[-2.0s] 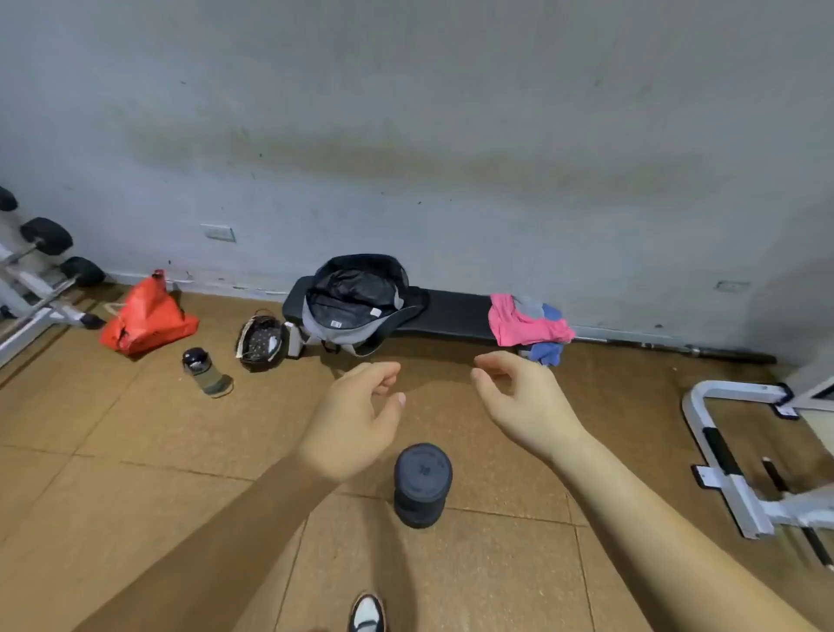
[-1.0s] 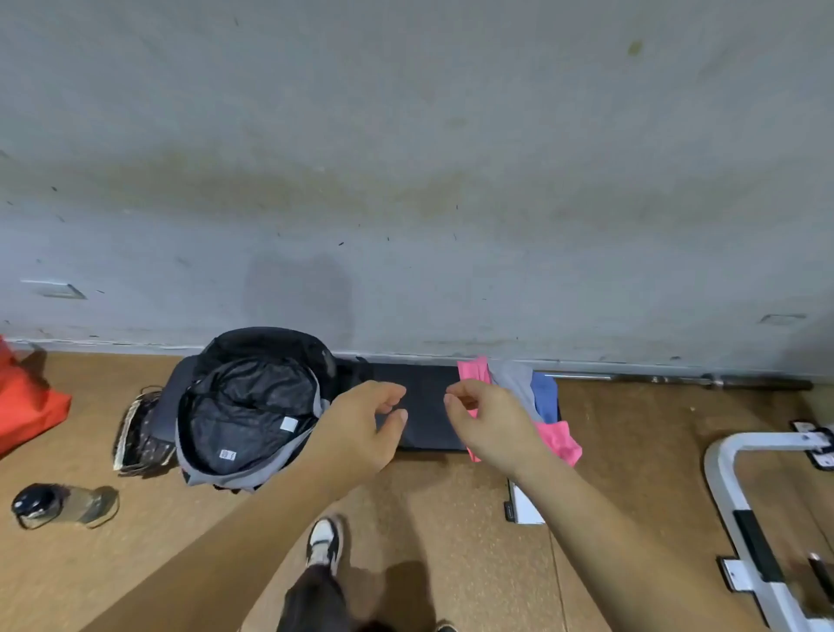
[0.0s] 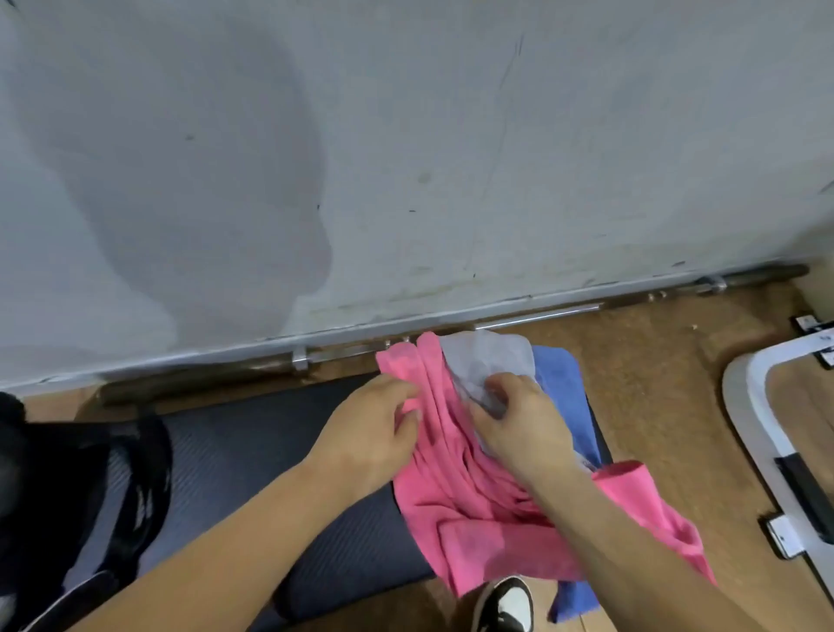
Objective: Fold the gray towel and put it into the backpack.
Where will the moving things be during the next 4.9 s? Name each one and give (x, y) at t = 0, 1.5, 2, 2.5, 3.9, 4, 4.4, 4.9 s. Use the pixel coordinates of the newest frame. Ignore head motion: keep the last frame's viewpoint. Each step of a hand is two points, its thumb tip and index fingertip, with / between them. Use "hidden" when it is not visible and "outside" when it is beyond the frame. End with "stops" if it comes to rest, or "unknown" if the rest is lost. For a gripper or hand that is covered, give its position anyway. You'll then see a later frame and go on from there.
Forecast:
gray towel: (485, 365) (341, 515) (365, 491) (334, 502) (328, 526) (327, 534) (293, 581) (261, 583)
left hand: (412, 412)/(413, 409) (317, 572)/(301, 563) (322, 522)/(294, 558) (281, 596)/(295, 577) (247, 575)/(236, 569) (222, 571)/(218, 609) outside/(196, 630) outside
right hand: (469, 405)/(485, 389) (481, 554)/(487, 512) (405, 467)/(406, 445) (332, 605)/(305, 571) (280, 524)/(297, 545) (284, 525)/(298, 547) (219, 623)/outside outside

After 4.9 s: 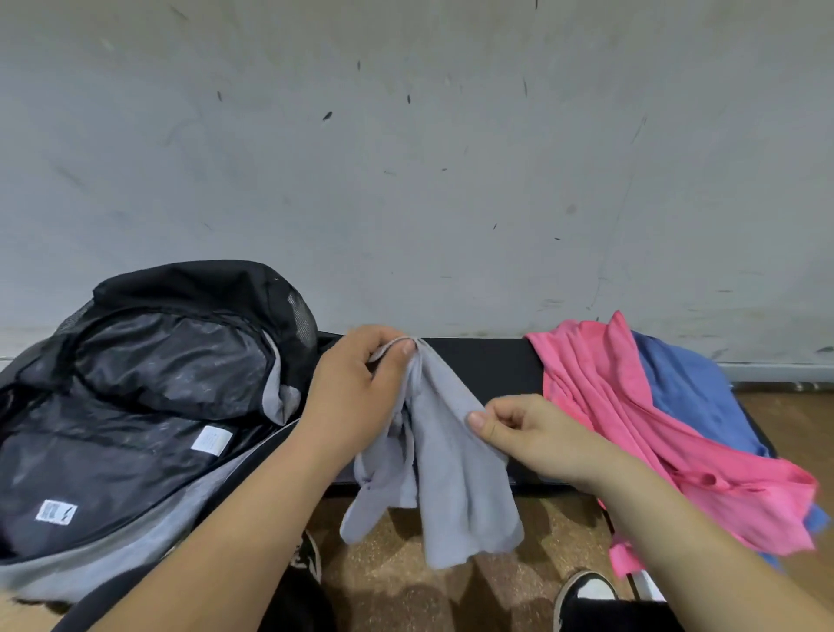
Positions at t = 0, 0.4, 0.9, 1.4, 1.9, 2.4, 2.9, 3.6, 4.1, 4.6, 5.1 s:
gray towel: (433, 456) (449, 469) (422, 450) (413, 432) (391, 469) (392, 454) (397, 465) (437, 468) (439, 473) (446, 454) (442, 449)
left hand: (401, 341)/(411, 354) (403, 351)/(415, 356) (424, 350)/(430, 344) (362, 344)/(347, 353) (399, 356)/(409, 364) (418, 357)/(432, 355) (429, 369)/(434, 367) (436, 425)/(432, 423) (422, 436)/(400, 435) (374, 412)/(370, 391) (355, 425)/(359, 426)
right hand: (465, 416)/(499, 444) (505, 387)/(494, 392) (439, 363)/(443, 350) (479, 354)/(498, 368) (426, 419)/(415, 370) (422, 379)/(436, 389) (431, 370)/(433, 357) (488, 327)/(492, 345) (537, 340)/(536, 358) (510, 340)/(507, 340) (498, 357)/(493, 357)

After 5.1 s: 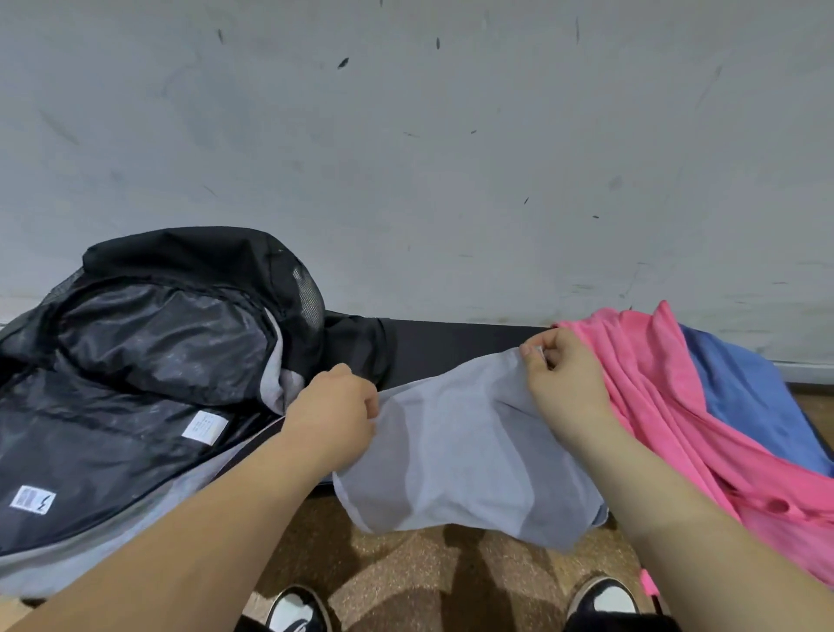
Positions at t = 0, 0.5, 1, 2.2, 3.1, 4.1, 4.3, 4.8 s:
gray towel: (463, 450) (471, 456) (463, 454) (468, 455) (472, 473) (442, 447) (445, 455) (440, 469)
left hand: (367, 417)/(370, 420) (391, 438)/(389, 428) (387, 428)/(379, 410) (368, 411)/(372, 397) (393, 396)/(327, 384) (366, 334)/(360, 367) (418, 353)/(436, 367) (448, 360)/(465, 356)
right hand: (531, 349)/(525, 349) (529, 354)/(527, 356) (523, 358)/(522, 360) (533, 360)/(536, 362) (634, 353)/(637, 372) (568, 337)/(587, 372) (509, 347)/(513, 365) (459, 370)/(461, 375)

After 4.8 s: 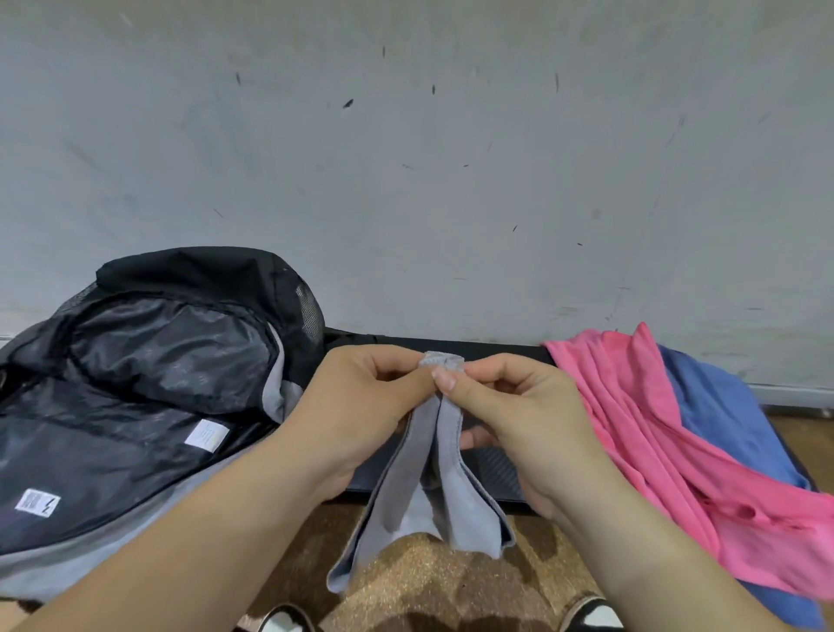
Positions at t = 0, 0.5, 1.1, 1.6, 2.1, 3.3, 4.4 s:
gray towel: (427, 469) (414, 464) (454, 441) (451, 445) (453, 442) (444, 439) (449, 445)
left hand: (436, 371)/(452, 367) (424, 370)/(431, 376) (400, 340)/(408, 351) (419, 347)/(423, 350) (416, 376)/(409, 368) (429, 478)/(422, 473) (415, 473)/(392, 475)
right hand: (446, 379)/(448, 384) (474, 376)/(478, 329) (504, 346)/(518, 378) (489, 353)/(497, 360) (488, 380)/(487, 368) (431, 436)/(422, 451) (480, 464)/(508, 474)

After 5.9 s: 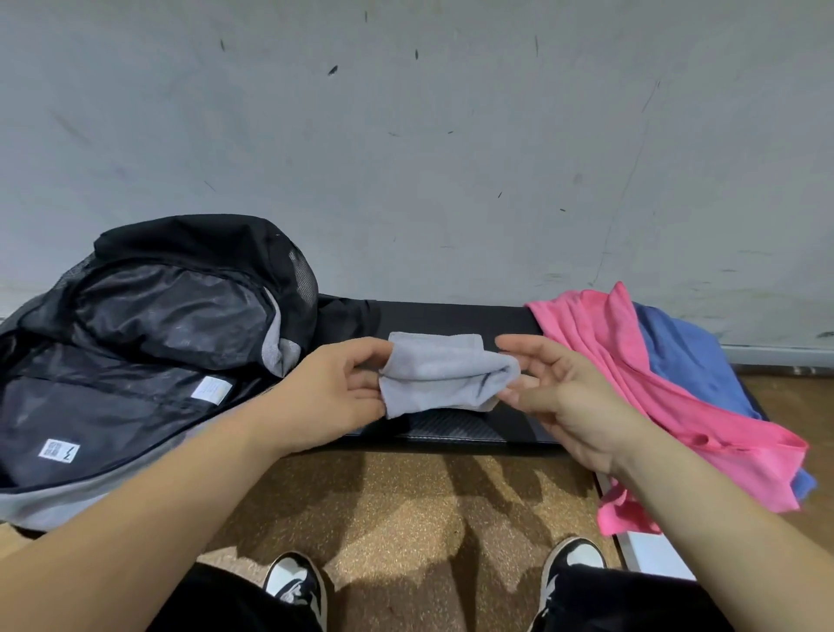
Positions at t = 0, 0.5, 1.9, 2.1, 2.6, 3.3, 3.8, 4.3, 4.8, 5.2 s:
gray towel: (443, 373) (446, 377) (448, 420) (449, 432) (440, 380) (443, 400) (443, 407) (438, 393) (463, 377) (469, 386)
left hand: (378, 406)/(404, 365) (390, 387)/(385, 390) (412, 373)/(417, 341) (410, 386)/(410, 380) (396, 336)/(410, 325) (430, 378)/(418, 387) (432, 405)/(425, 370) (431, 384)/(420, 334) (453, 368)/(447, 327) (448, 347)/(467, 336)
right hand: (506, 404)/(495, 352) (488, 390)/(487, 378) (462, 364)/(473, 358) (464, 374)/(478, 365) (485, 357)/(469, 341) (460, 397)/(481, 406) (461, 408)/(452, 347) (443, 417)/(447, 370) (461, 380)/(465, 338) (452, 355)/(459, 318)

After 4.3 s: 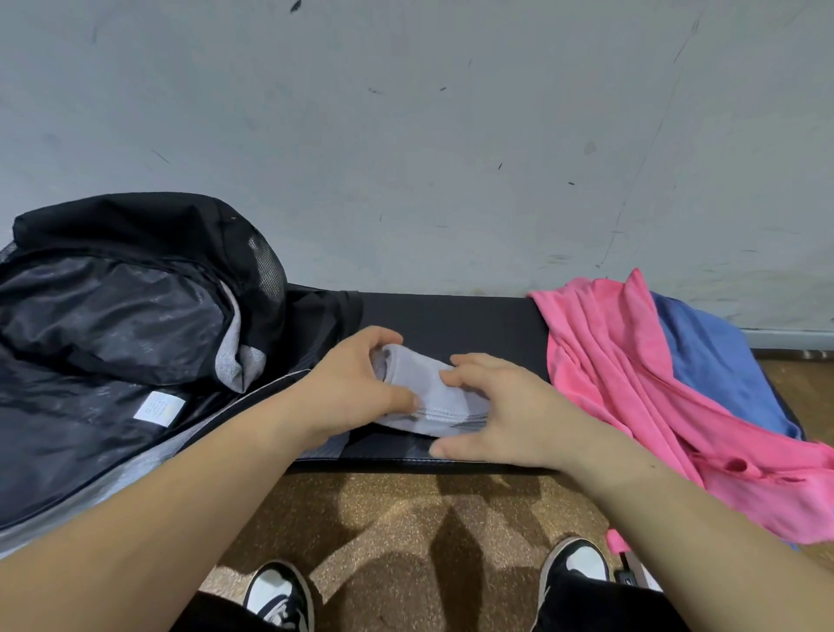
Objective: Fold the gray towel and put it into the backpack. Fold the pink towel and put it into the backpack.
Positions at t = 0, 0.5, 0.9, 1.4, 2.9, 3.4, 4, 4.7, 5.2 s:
gray towel: (429, 394) (457, 377) (464, 389) (435, 382) (225, 377) (228, 376) (173, 381) stops
pink towel: (671, 407) (671, 407) (671, 407) (671, 407) (671, 407) (671, 407) (671, 407) (638, 410) (644, 390)
left hand: (419, 402)/(406, 339) (445, 389)/(437, 337) (438, 363)/(462, 347) (400, 387)/(418, 313) (126, 362)/(130, 354) (96, 357)/(88, 359) (457, 350)/(461, 353) (527, 370)/(529, 368) (556, 343)/(547, 323)
right hand: (433, 444)/(438, 381) (454, 399)/(459, 347) (444, 375)/(452, 325) (400, 340)/(421, 315) (159, 270)/(188, 290) (182, 333)/(202, 317) (474, 365)/(486, 380) (670, 358)/(668, 379) (679, 268)/(661, 274)

